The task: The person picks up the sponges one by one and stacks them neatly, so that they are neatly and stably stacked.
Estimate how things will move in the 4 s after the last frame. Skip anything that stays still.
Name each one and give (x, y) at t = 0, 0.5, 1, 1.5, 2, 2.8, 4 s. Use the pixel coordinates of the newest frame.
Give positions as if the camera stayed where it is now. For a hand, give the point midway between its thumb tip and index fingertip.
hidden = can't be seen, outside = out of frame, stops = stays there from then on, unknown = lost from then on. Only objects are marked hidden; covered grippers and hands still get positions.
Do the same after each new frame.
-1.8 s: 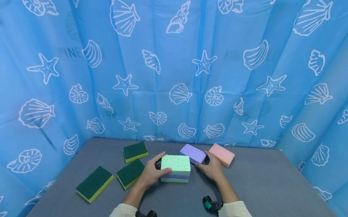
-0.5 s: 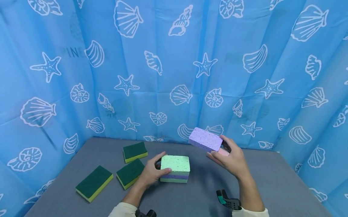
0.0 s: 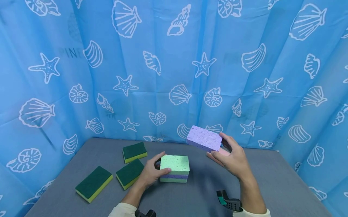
purple sponge: (204, 139) (199, 140) (189, 143) (182, 148) (178, 153) (175, 158) (175, 160)
right hand: (218, 142) (214, 143) (205, 145) (197, 148) (193, 152) (188, 156) (189, 158)

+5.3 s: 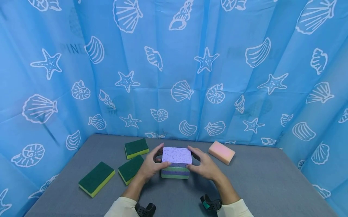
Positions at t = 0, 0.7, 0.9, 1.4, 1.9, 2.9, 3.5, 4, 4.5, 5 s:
right hand: (190, 155) (190, 155) (190, 155) (200, 146) (231, 135) (236, 146) (231, 152) (233, 155) (234, 153) (236, 149)

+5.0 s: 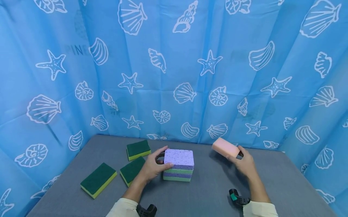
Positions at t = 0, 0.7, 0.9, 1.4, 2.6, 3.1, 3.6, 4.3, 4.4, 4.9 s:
pink sponge: (226, 148) (227, 142) (227, 141) (225, 139) (216, 138) (203, 141) (191, 142) (183, 143) (183, 143) (181, 147)
right hand: (238, 151) (239, 145) (239, 144) (238, 141) (229, 141) (217, 142) (204, 143) (195, 144) (195, 144) (192, 146)

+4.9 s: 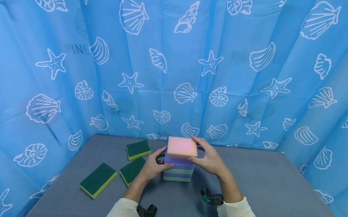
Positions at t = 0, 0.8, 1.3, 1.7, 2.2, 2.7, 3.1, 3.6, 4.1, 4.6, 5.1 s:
left hand: (174, 155) (174, 155) (174, 155) (174, 154) (174, 154) (174, 154) (174, 155) (171, 154) (160, 150) (136, 147) (110, 153)

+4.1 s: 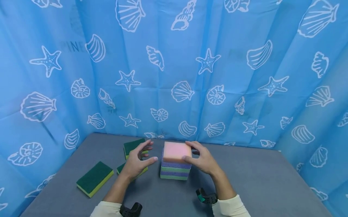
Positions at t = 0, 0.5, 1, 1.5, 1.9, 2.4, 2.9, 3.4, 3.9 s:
green and yellow scouring sponge: (95, 179) (95, 179) (95, 179) (95, 179) (95, 179) (97, 178) (96, 176) (98, 169) (104, 166)
left hand: (157, 148) (133, 146) (107, 152) (91, 161) (89, 171) (94, 180) (89, 179) (89, 172) (97, 167)

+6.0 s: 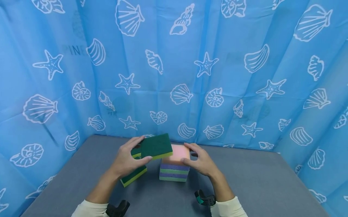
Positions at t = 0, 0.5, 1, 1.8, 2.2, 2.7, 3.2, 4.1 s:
green and yellow scouring sponge: (157, 147) (165, 145) (171, 145) (176, 147) stops
left hand: (151, 147) (161, 143) (167, 142) (173, 144) stops
right hand: (186, 151) (185, 151) (185, 151) (184, 153) (185, 151) (185, 152) (185, 151) (193, 141)

